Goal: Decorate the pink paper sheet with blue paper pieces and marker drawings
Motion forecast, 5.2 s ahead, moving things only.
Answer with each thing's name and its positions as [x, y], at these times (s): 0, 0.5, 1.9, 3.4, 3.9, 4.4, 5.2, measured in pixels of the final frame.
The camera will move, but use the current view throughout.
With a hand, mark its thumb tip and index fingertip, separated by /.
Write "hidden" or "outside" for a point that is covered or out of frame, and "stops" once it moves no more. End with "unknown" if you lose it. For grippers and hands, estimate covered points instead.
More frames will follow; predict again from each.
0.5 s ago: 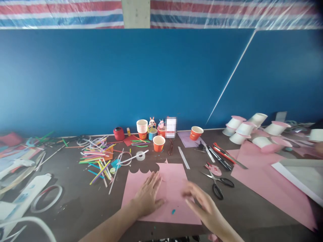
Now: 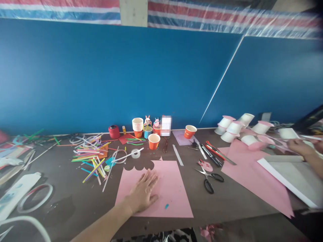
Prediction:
left hand: [157, 196]/[159, 176] [156, 201]/[157, 180] [155, 207]/[156, 180] [156, 205]/[159, 188] unknown

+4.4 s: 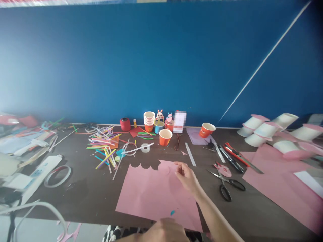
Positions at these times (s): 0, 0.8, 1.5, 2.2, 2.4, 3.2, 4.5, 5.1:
small blue paper piece: [174, 174] [174, 174] [174, 174] [174, 174] [174, 174] [171, 174] [165, 171] [164, 171]
right hand: [177, 172]/[175, 164] [184, 178]/[179, 172] unknown

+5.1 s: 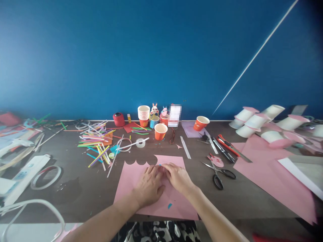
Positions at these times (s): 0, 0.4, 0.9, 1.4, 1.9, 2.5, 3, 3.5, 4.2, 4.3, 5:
white marker: [213, 147] [213, 147] [213, 147] [213, 142] [213, 140] [174, 168] [202, 154] [177, 160] [177, 160] [176, 160] [173, 161]
white marker cap: hidden hidden hidden hidden [212, 148] [164, 177] [164, 194] [162, 186] [159, 177] [159, 177] hidden
left hand: [163, 186]/[165, 172] [163, 186]/[165, 170] [162, 186]/[164, 171] [161, 181]/[161, 168] [161, 177]/[160, 170] [166, 179]/[166, 186] [165, 195]/[164, 203] [155, 174]/[160, 172] [157, 176]/[162, 173] stops
right hand: [168, 170]/[161, 166] [167, 169]/[162, 166] [170, 169]/[167, 169] [212, 146]/[212, 144] [209, 142]/[209, 142] [168, 168]/[169, 173] [197, 152]/[198, 157] [170, 159]/[171, 162] [171, 159]/[170, 163] [170, 159]/[169, 163] [167, 161]/[167, 165]

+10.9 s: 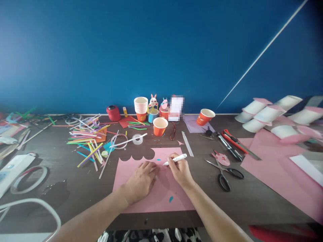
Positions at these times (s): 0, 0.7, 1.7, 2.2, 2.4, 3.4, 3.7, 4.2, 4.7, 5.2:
pink paper sheet with scalloped edge: [153, 181] [153, 181] [153, 181] [153, 181] [153, 181] [153, 181] [150, 178] [149, 175] stops
white marker: [175, 159] [178, 159] [173, 170] [171, 171] [171, 172] [183, 164] [171, 172] [193, 157] [173, 158] [171, 158]
white marker cap: hidden hidden [155, 172] [157, 173] [157, 175] [167, 169] [157, 177] [155, 176] hidden hidden
left hand: [155, 178]/[161, 170] [154, 178]/[161, 169] [152, 174]/[158, 170] [151, 176]/[158, 171] [151, 176]/[158, 170] [156, 174]/[152, 177] [162, 183]/[157, 176] [159, 179]/[155, 179] [158, 181]/[162, 170] [160, 181]/[163, 170]
right hand: [169, 158]/[169, 163] [171, 156]/[171, 162] [165, 170]/[163, 172] [162, 171]/[161, 174] [160, 174]/[159, 174] [181, 159]/[179, 165] [165, 171]/[166, 175] [190, 152]/[186, 158] [167, 157]/[166, 159] [165, 157]/[164, 160]

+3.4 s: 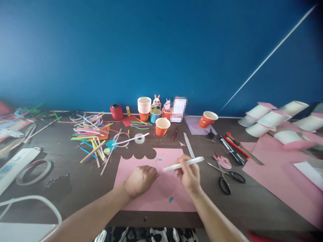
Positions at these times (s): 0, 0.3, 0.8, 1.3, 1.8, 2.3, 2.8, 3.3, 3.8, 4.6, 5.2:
pink paper sheet with scalloped edge: [154, 180] [151, 176] [150, 174] stops
white marker: [184, 164] [172, 171] [194, 158] [174, 158] [172, 158] [172, 158] [172, 158] [173, 158] stops
white marker cap: [168, 169] [158, 176] [155, 175] hidden hidden hidden hidden hidden hidden hidden hidden
left hand: [156, 173]/[153, 176] [163, 182]/[158, 176] [159, 178]/[155, 178] [159, 181]/[163, 170] stops
right hand: [182, 159]/[180, 165] [166, 170]/[167, 174] [191, 153]/[188, 158] [168, 157]/[167, 159] [167, 157]/[165, 159] [167, 157]/[165, 159] [167, 157]/[166, 159] [167, 157]/[166, 159] stops

